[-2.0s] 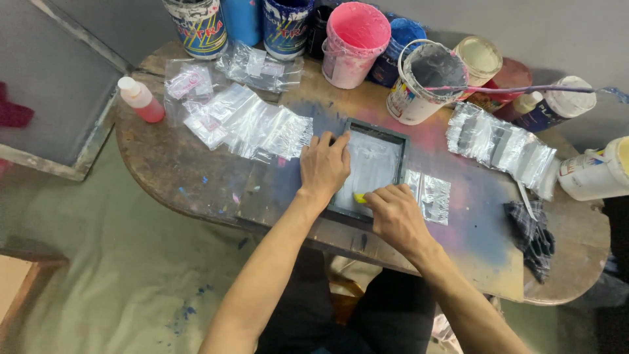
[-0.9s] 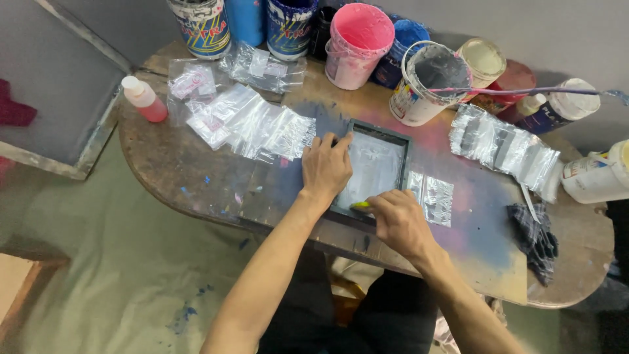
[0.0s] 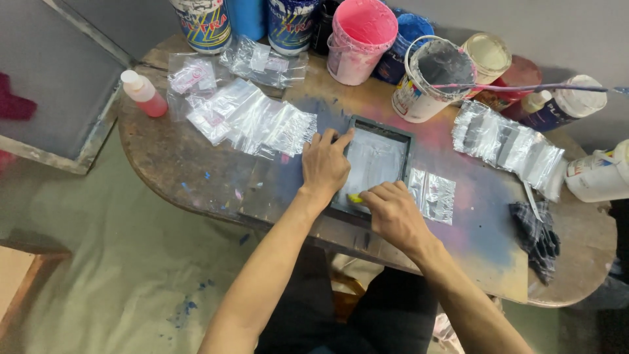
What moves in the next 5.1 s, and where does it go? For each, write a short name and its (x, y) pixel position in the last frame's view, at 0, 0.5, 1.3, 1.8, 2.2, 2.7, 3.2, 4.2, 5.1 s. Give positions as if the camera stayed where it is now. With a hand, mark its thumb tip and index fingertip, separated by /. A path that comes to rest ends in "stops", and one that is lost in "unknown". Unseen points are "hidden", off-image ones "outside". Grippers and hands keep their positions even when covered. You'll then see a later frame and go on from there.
small yellow squeegee: (356, 199) (380, 145) (380, 171) (372, 153) (365, 195) (385, 152) (375, 189) (366, 172) (368, 180)
right hand: (366, 197)/(360, 202) (387, 146)/(386, 146) (387, 170)/(387, 172) (378, 152)/(377, 154) (374, 197)/(369, 199) (391, 152)/(392, 150) (384, 192)/(380, 193) (375, 175)/(372, 177) (371, 187)/(371, 188)

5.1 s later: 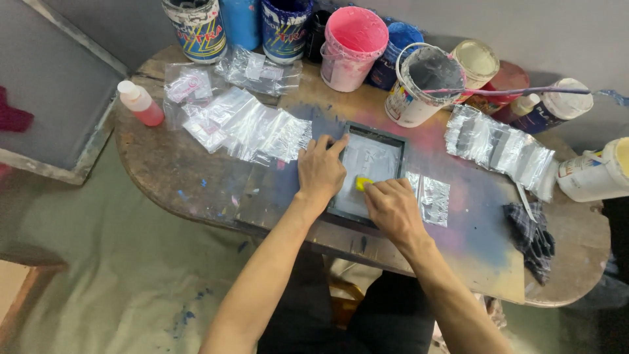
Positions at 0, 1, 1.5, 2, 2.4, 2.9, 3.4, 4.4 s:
small yellow squeegee: (364, 184) (361, 183) (363, 202) (365, 158) (358, 192) (397, 178) (400, 176) (414, 177)
strip of clear plastic bags: (430, 200) (430, 200) (430, 200) (430, 200) (430, 200) (430, 200) (430, 200) (443, 208)
right hand: (366, 191)/(367, 192) (371, 184)/(367, 184) (372, 199)/(369, 199) (371, 157)/(369, 155) (365, 191)/(362, 193) (405, 176)/(405, 176) (401, 174)/(408, 170) (421, 205)/(421, 176)

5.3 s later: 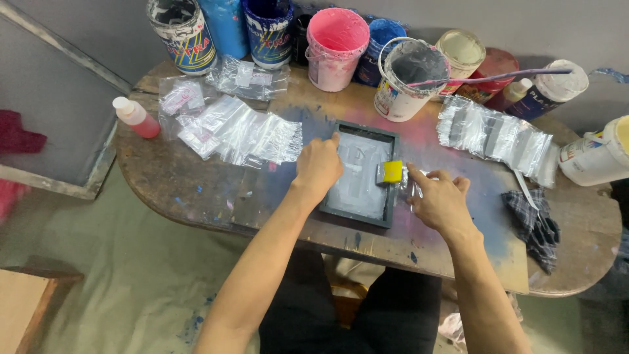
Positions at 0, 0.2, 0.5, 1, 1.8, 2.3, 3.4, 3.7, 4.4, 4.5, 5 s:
small black screen-printing frame: (359, 174) (359, 174) (360, 173) (361, 173) (361, 171) (350, 167) (347, 168) stops
left hand: (331, 157)/(335, 138) (331, 157)/(335, 139) (331, 157)/(334, 138) (334, 157)/(334, 138) (333, 153)/(335, 134) (321, 149)/(322, 129) (318, 152)/(318, 133) (320, 153)/(320, 134) stops
right hand: (413, 203)/(411, 169) (413, 202)/(412, 167) (413, 201)/(413, 167) (414, 201)/(414, 167) (414, 202)/(414, 168) (416, 201)/(418, 165) (436, 200)/(435, 164) (433, 201)/(433, 164) (433, 201)/(435, 165) (433, 201)/(435, 166) (432, 191)/(432, 165)

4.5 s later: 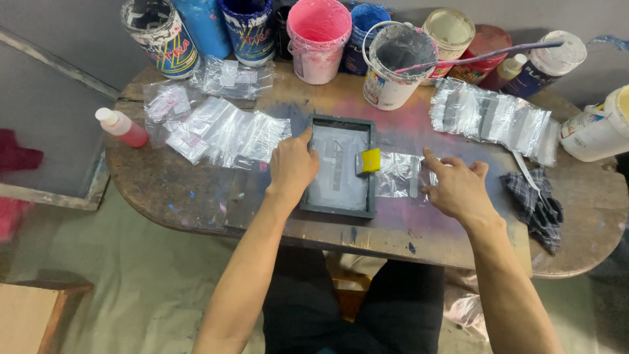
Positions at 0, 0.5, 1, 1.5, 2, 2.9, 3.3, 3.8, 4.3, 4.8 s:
small yellow squeegee: (369, 161) (369, 161) (349, 157) (314, 145) (312, 176) (299, 196) (319, 160) (299, 178) (302, 173) (298, 196)
right hand: (428, 190)/(428, 153) (425, 180)/(424, 153) (366, 160)/(375, 157) (346, 148)/(345, 144) (346, 179)/(344, 185) (342, 195)/(340, 200) (354, 162)/(354, 164) (345, 182)/(344, 183) (334, 178)/(335, 180) (338, 199)/(334, 200)

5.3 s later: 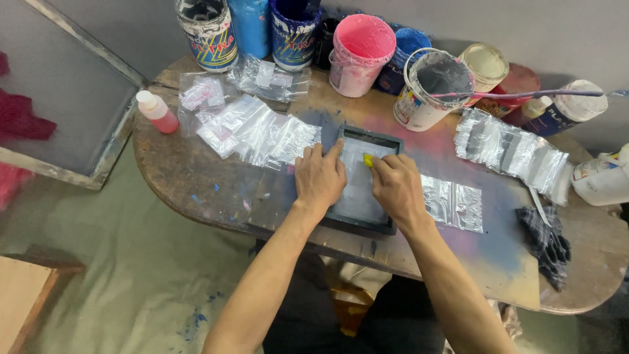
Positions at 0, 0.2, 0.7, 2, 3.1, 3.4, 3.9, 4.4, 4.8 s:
small yellow squeegee: (369, 160) (362, 165) (359, 195) (357, 157) (366, 178) (363, 202) (375, 171) (372, 182) (362, 169)
right hand: (375, 164)/(372, 164) (371, 167)/(367, 169) (368, 197)/(364, 198) (364, 158)/(360, 160) (375, 179)/(370, 184) (370, 202)/(369, 206) (383, 173)/(381, 175) (380, 181)/(381, 181) (368, 169)/(367, 172)

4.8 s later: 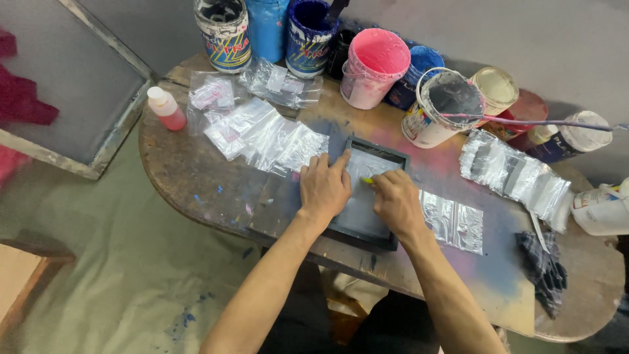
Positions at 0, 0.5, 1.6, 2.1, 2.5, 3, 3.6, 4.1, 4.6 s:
small yellow squeegee: (368, 181) (378, 204) (415, 181) stops
right hand: (374, 181)/(372, 184) (383, 204)/(386, 203) (426, 176)/(432, 169) (429, 221)/(429, 186) (425, 224)/(425, 188) (424, 224)/(423, 193) stops

